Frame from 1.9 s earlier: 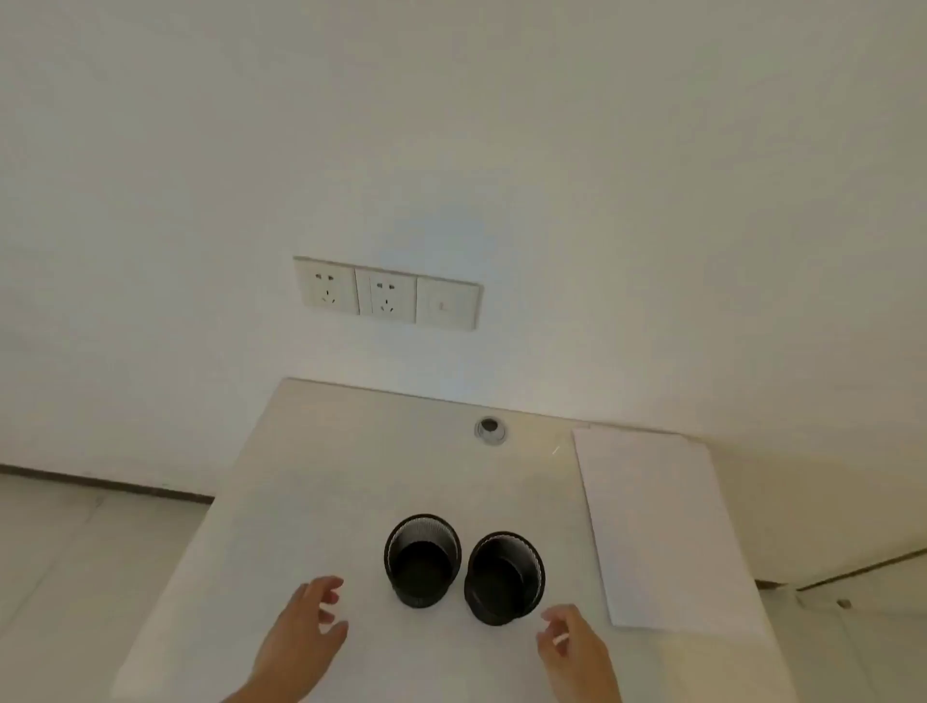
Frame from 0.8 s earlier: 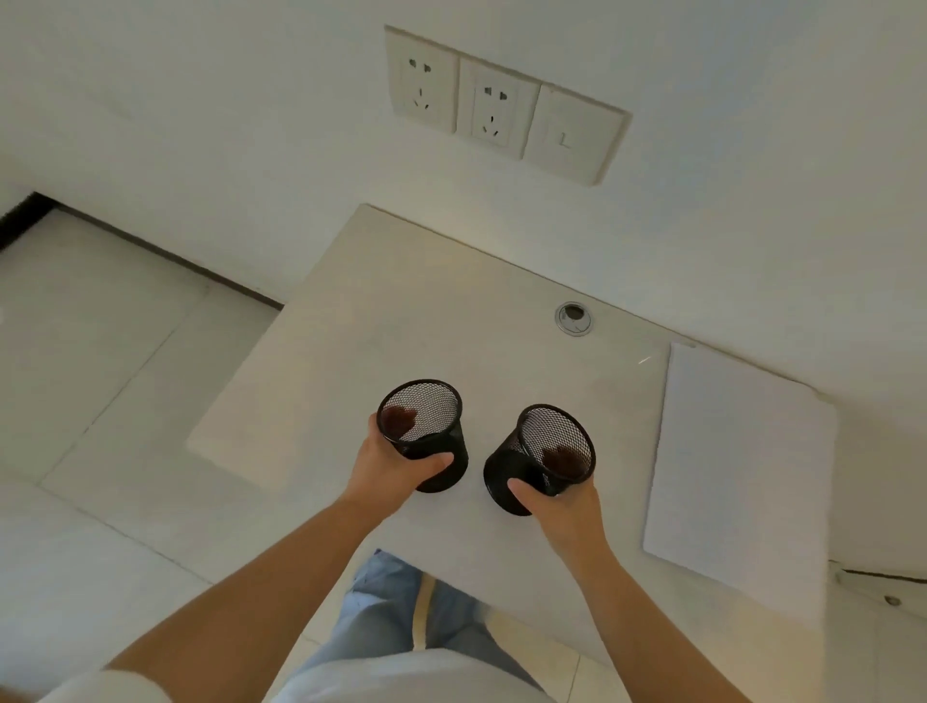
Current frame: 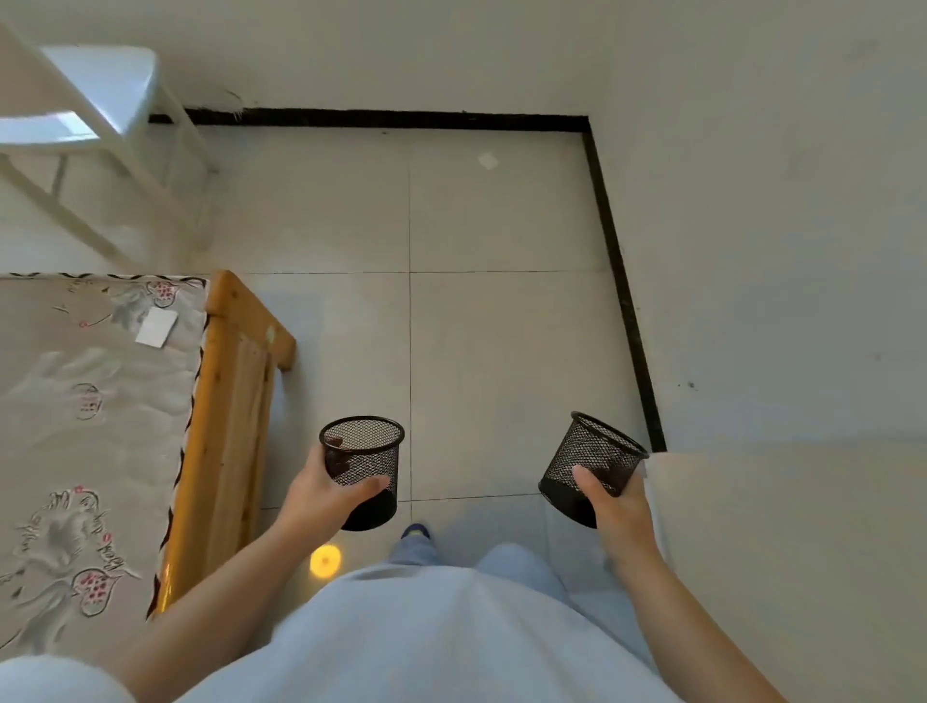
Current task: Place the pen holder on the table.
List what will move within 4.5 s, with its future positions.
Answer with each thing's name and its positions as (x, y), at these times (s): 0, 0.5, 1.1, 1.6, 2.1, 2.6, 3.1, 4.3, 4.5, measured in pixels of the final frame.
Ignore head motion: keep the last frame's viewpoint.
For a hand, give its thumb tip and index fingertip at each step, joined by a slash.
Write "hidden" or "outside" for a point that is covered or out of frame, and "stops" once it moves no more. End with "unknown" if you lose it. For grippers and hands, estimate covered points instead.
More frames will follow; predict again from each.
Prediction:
black mesh pen holder: (362, 470) (308, 273) (180, 112) outside outside outside outside outside outside
black mesh pen holder: (591, 468) (476, 268) (335, 60) outside outside outside outside outside outside
left hand: (385, 476)/(351, 447) (326, 266)/(291, 262) (197, 99)/(165, 114) outside outside outside outside outside outside
right hand: (572, 467)/(595, 456) (459, 261)/(471, 265) (313, 49)/(336, 57) outside outside outside outside outside outside

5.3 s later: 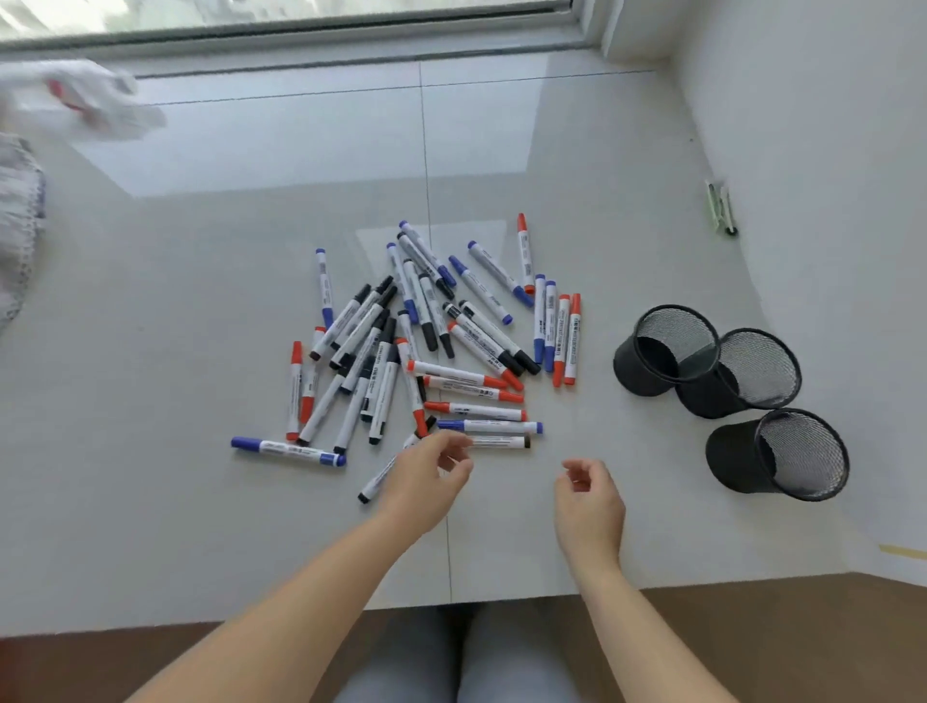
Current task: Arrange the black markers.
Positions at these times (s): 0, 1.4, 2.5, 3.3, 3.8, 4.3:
bunch of black markers: (348, 348) (326, 354) (336, 296) (127, 384) (97, 491) (76, 497)
bunch of black markers: (385, 470) (376, 420) (373, 343) (197, 405) (129, 462) (118, 462)
left hand: (468, 460)/(475, 445) (333, 394)/(327, 391) (346, 319)/(336, 322) (191, 409)/(184, 405) (154, 491)/(135, 505) (136, 494)/(99, 480)
right hand: (562, 475)/(560, 465) (392, 443)/(399, 416) (378, 369)/(410, 364) (224, 411)/(231, 410) (167, 471)/(180, 458) (168, 478)/(184, 426)

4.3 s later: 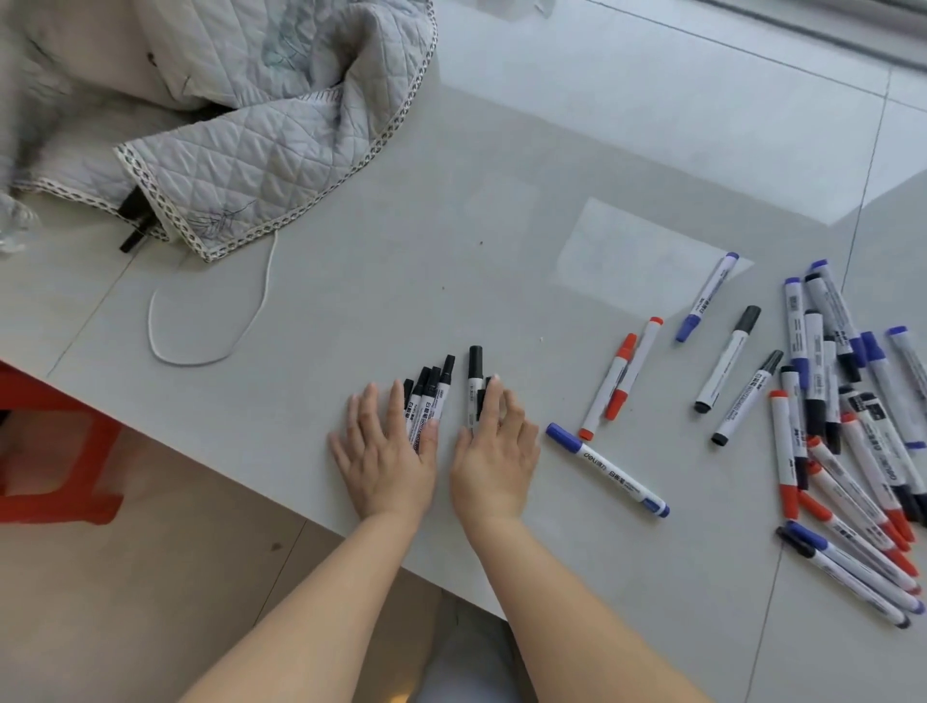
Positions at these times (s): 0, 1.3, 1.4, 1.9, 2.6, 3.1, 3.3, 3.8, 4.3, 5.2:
small bunch of black markers: (737, 378) (742, 355) (741, 352) (717, 345) (848, 380) (867, 436) (863, 443) (858, 405) (646, 375) (389, 397)
bunch of black markers: (821, 384) (821, 384) (821, 384) (798, 358) outside outside outside outside (805, 460) (505, 434)
left hand: (427, 421)/(390, 384) (765, 382)/(739, 324) (756, 377)/(735, 320) (726, 354)/(695, 348) (848, 392)/(840, 405) (877, 438)/(875, 427) (869, 448)/(873, 429) (862, 406)/(853, 383) (660, 397)/(647, 399) (391, 413)/(373, 397)
right hand: (465, 421)/(501, 375) (870, 420)/(856, 404) (858, 394)/(851, 376) (806, 358)/(815, 374) outside outside (920, 477)/(925, 485) (916, 471)/outside (754, 460)/(782, 481) (495, 437)/(512, 454)

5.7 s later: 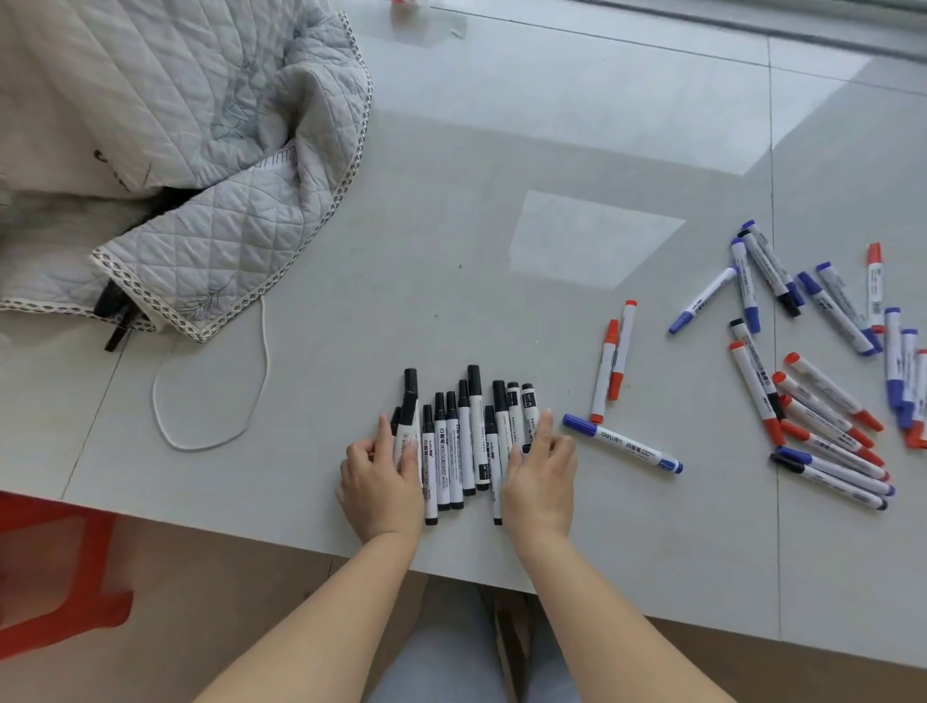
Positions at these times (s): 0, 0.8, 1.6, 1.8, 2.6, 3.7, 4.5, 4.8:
small bunch of black markers: (406, 435) (393, 432) (383, 441) stops
pair of black markers: (758, 368) (758, 368) (758, 368) (758, 368) (757, 383) (822, 262) (373, 396) (349, 429)
black marker: (829, 481) (829, 481) (829, 481) (829, 481) (821, 485) (865, 408) (564, 458) (547, 456)
left hand: (408, 443)/(381, 416) (403, 443)/(375, 410) (545, 450)/(541, 402) (656, 447)/(660, 406) (758, 368)/(765, 356) (817, 267)/(807, 249) (378, 394)/(368, 410) (360, 433)/(337, 416)
right hand: (517, 443)/(551, 407) (504, 431)/(543, 399) (646, 467)/(663, 441) (760, 508)/(771, 482) (817, 518)/(838, 502) (860, 408)/(855, 406) (562, 460)/(556, 465) (541, 459)/(553, 438)

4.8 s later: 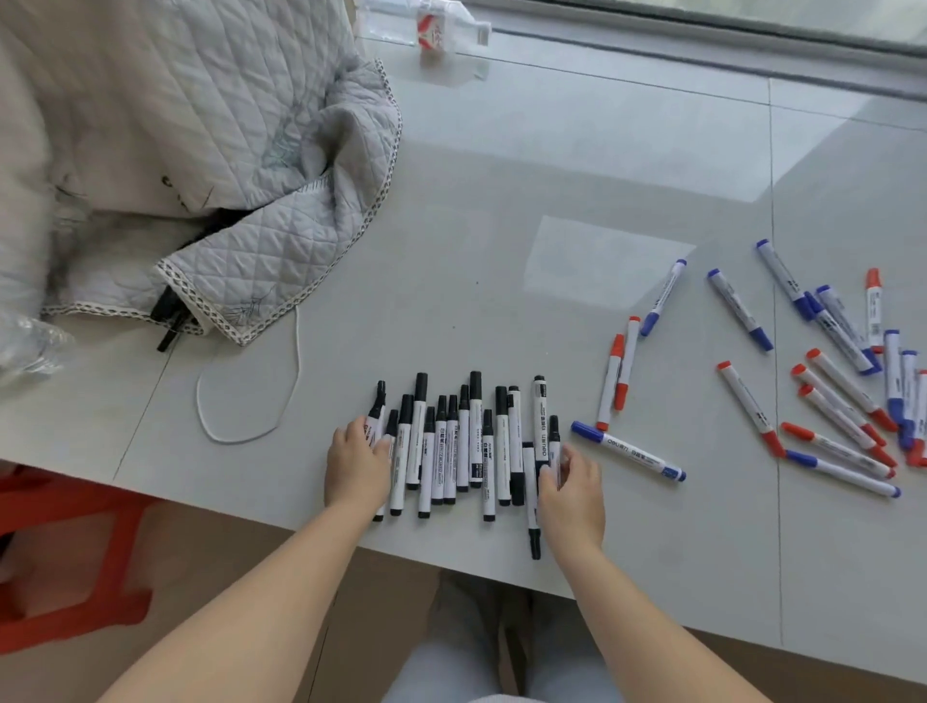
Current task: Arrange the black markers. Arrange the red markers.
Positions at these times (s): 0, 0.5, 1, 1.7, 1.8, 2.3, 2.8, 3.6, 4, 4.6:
black marker: (555, 461) (536, 452) (528, 453) stops
bunch of red markers: (618, 373) (618, 373) (618, 373) (620, 368) (619, 362) (616, 351) (766, 393) (792, 411) (793, 399) (759, 458)
bunch of red markers: (750, 409) (750, 409) (750, 409) (750, 409) (750, 409) (733, 401) (876, 430) (846, 392) (879, 376) (854, 453)
left hand: (381, 433)/(360, 417) (393, 440)/(334, 418) (451, 426)/(435, 386) (625, 366)/(598, 351) (630, 362)/(597, 348) (621, 350)/(596, 359) (770, 393)/(758, 392) (827, 431)/(838, 401) (814, 408)/(807, 392) (744, 471)/(737, 472)
right hand: (549, 463)/(561, 444) (510, 463)/(546, 430) (565, 474)/(563, 458) (776, 460)/(757, 454) (788, 446)/(770, 441) (742, 408)/(739, 397) (887, 441)/(875, 431) (848, 396)/(854, 379) (892, 396)/(911, 397) (835, 473)/(847, 477)

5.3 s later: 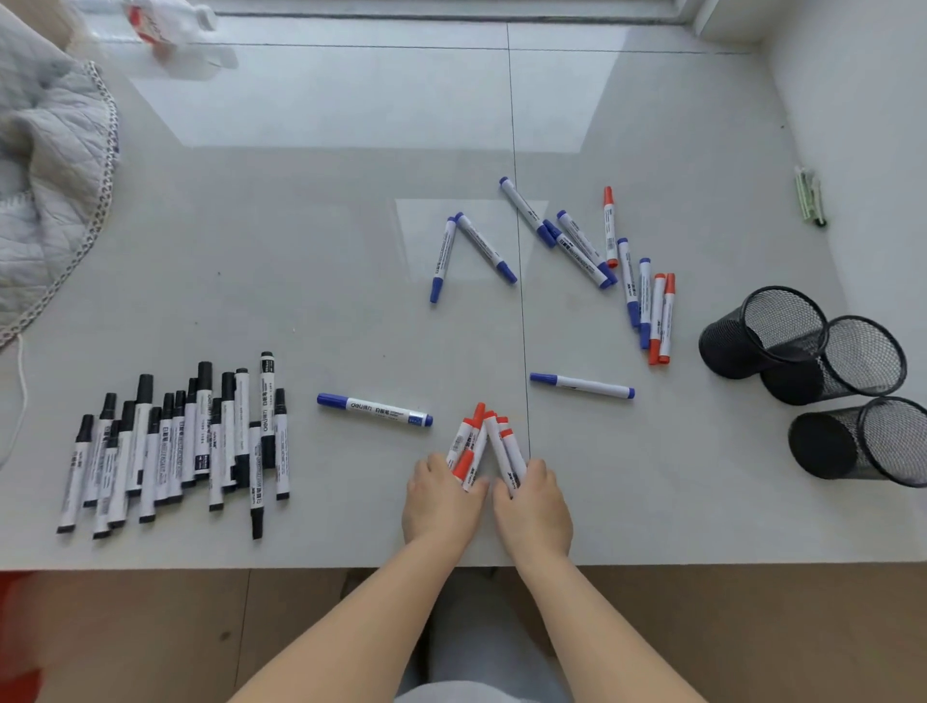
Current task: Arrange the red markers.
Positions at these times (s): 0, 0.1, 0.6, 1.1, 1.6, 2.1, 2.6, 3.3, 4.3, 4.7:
pair of red markers: (610, 226) (610, 226) (610, 226) (610, 226) (610, 226) (610, 226) (611, 227) (663, 275) (549, 305) (413, 455)
red marker: (668, 317) (668, 317) (668, 317) (668, 317) (668, 317) (668, 317) (664, 311) (666, 352) (594, 422) (545, 454)
left hand: (483, 469)/(448, 464) (487, 464)/(450, 462) (471, 451)/(457, 423) (467, 459)/(439, 419) (489, 417)/(482, 387) (564, 287)/(563, 266) (611, 218)/(611, 209) (664, 281)/(670, 271) (558, 313)/(550, 322) (423, 452)/(419, 458)
right hand: (498, 473)/(517, 470) (498, 469)/(521, 465) (517, 457)/(547, 421) (497, 460)/(532, 421) (560, 425)/(568, 402) (674, 324)/(670, 313) (677, 314)/(678, 307) (677, 352)/(673, 351) (594, 419)/(589, 426) (535, 451)/(540, 447)

